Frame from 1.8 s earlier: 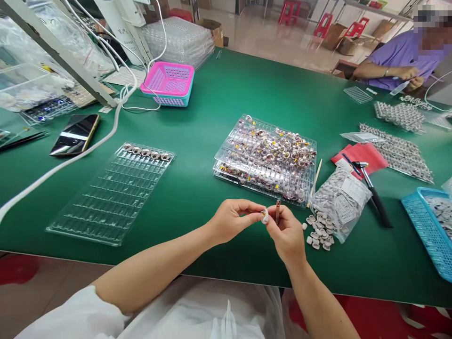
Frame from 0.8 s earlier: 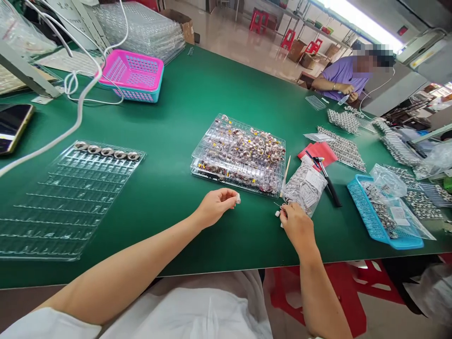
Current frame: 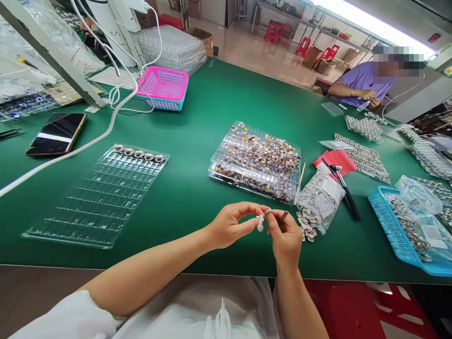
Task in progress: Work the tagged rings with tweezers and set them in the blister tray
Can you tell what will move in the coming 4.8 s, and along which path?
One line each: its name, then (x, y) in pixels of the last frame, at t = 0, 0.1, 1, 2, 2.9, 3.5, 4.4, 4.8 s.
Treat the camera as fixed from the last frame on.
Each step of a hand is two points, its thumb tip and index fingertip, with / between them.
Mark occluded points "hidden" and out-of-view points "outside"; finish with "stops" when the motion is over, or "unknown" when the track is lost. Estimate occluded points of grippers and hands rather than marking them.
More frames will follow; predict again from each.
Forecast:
white ring-shaped part: (260, 223) (260, 222) (252, 206) (250, 197) (249, 198) (250, 198) (254, 209) (255, 209)
metal tweezers: (282, 218) (280, 219) (276, 233) (254, 224) (251, 223) (253, 223) (276, 212) (276, 213)
left hand: (261, 222)/(262, 221) (260, 221)/(262, 220) (255, 205)/(254, 204) (251, 198)/(250, 195) (250, 197)/(249, 195) (250, 198)/(250, 196) (258, 208)/(257, 204) (258, 209)/(257, 203)
right hand: (268, 215)/(267, 215) (269, 215)/(270, 211) (266, 223)/(268, 218) (255, 218)/(253, 203) (252, 217)/(251, 202) (255, 217)/(253, 203) (263, 213)/(260, 211) (262, 213)/(260, 208)

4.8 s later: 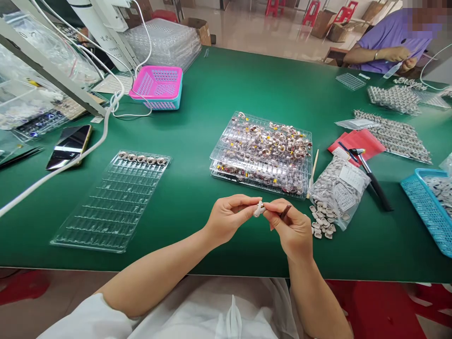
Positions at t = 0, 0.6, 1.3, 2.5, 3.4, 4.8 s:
metal tweezers: (284, 213) (284, 211) (286, 208) (282, 212) (283, 217) (271, 217)

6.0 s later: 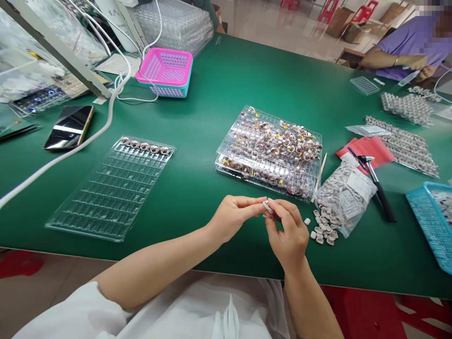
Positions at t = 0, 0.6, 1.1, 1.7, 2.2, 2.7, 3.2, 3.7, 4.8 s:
white ring-shaped part: (268, 207) (269, 211) (268, 223) (268, 223) (261, 232) (267, 228) (277, 228) (274, 234) (268, 213)
metal tweezers: (276, 219) (284, 223) (289, 221) (288, 221) (280, 232) (279, 231) (286, 237) (293, 247) (279, 220)
left hand: (269, 207)/(271, 205) (270, 212)/(270, 206) (270, 222)/(267, 208) (269, 222)/(268, 213) (265, 230)/(265, 215) (272, 224)/(265, 212) (275, 248)/(286, 210) (276, 248)/(286, 217) (268, 206)/(261, 210)
right hand: (270, 212)/(267, 202) (274, 217)/(271, 207) (273, 225)/(269, 213) (272, 222)/(264, 215) (265, 231)/(256, 225) (264, 229)/(257, 220) (270, 227)/(264, 219) (271, 232)/(265, 227) (271, 215)/(271, 201)

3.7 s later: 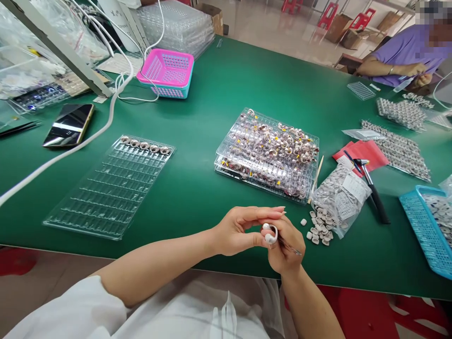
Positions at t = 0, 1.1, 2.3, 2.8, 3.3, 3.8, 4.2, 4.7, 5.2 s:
white ring-shaped part: (270, 233) (265, 212) (265, 216) (265, 214) (195, 176) (181, 169) (170, 164) (158, 158) (158, 158)
metal tweezers: (288, 246) (276, 219) (265, 236) (273, 221) (262, 231) (255, 232) (254, 234) (291, 205) (286, 155)
left hand: (272, 247)/(282, 217) (265, 206)/(259, 210) (269, 228)/(274, 212) (268, 224)/(265, 210) (196, 182)/(197, 181) (155, 161)/(163, 162) (163, 161)/(171, 161) (234, 167)/(243, 163) (232, 168)/(240, 168)
right hand: (267, 231)/(262, 226) (268, 214)/(269, 201) (263, 220)/(261, 213) (266, 217)/(264, 202) (254, 226)/(256, 204) (253, 226)/(247, 216) (251, 226)/(244, 217) (288, 204)/(282, 194) (280, 159)/(279, 159)

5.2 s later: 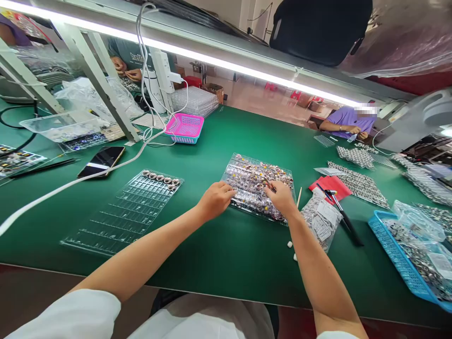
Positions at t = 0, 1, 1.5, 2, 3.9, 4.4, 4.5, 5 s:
metal tweezers: (270, 186) (268, 227) (269, 225) (260, 227) (255, 236) hidden hidden hidden
tagged white ring-shaped part: (266, 186) (257, 222) (258, 227) (247, 224) (246, 229) (248, 228) stops
right hand: (266, 188)/(265, 188) (260, 224)/(257, 216) (261, 221)/(258, 220) (250, 227)/(248, 220) (245, 235)/(245, 227) unknown

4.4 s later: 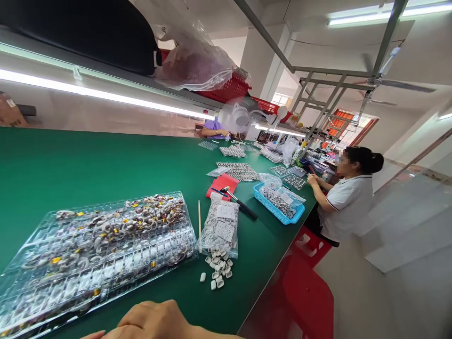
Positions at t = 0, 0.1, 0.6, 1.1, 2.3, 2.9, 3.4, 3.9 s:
metal tweezers: hidden hidden hidden (135, 321) (134, 331) outside outside (129, 336)

